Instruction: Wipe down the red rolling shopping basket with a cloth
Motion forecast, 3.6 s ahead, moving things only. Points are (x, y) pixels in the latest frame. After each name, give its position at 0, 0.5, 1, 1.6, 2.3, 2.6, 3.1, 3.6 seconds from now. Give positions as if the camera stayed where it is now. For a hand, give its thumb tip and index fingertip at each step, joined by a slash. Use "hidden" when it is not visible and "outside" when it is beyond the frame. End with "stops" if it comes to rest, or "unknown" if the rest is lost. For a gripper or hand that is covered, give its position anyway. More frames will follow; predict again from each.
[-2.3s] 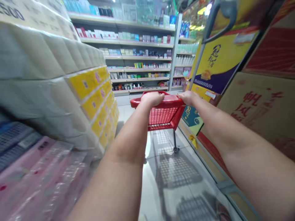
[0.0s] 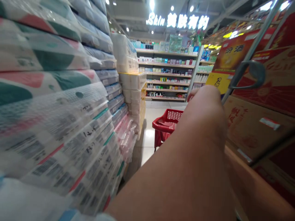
red rolling shopping basket: hidden (186, 134) (182, 131) (184, 132) (183, 129) (185, 129) (183, 128) (181, 130)
whitish patterned cloth: hidden (199, 130) (189, 127) (192, 127) (188, 124) (193, 123) (191, 124) (186, 125)

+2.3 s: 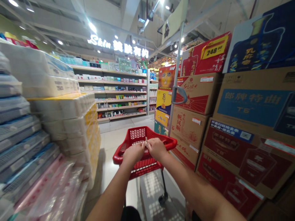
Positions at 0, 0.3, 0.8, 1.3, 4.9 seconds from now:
red rolling shopping basket: (142, 151) (144, 150) (142, 150) (140, 153) (132, 145)
left hand: (145, 143)/(143, 148) (147, 142)/(145, 148) (146, 143)/(144, 147) (140, 146)/(138, 151) unknown
right hand: (148, 143)/(147, 146) (151, 140)/(151, 142) (152, 140)/(153, 143) (146, 146)/(148, 147) (147, 144)/(145, 144)

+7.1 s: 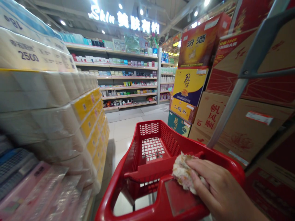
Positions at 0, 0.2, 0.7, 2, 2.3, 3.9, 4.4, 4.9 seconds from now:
red rolling shopping basket: (157, 167) (159, 168) (163, 169) (167, 165) (168, 168) (169, 155) (181, 167) (182, 173)
whitish patterned cloth: (186, 172) (186, 172) (190, 172) (197, 161) (193, 156) (193, 145) (203, 154) (205, 155)
right hand: (195, 174)/(185, 166) (196, 173)/(185, 166) (208, 185)/(191, 171) (204, 163)/(200, 163) (203, 160)/(201, 161) (200, 147)/(198, 145) (215, 158)/(213, 155) (215, 158)/(214, 156)

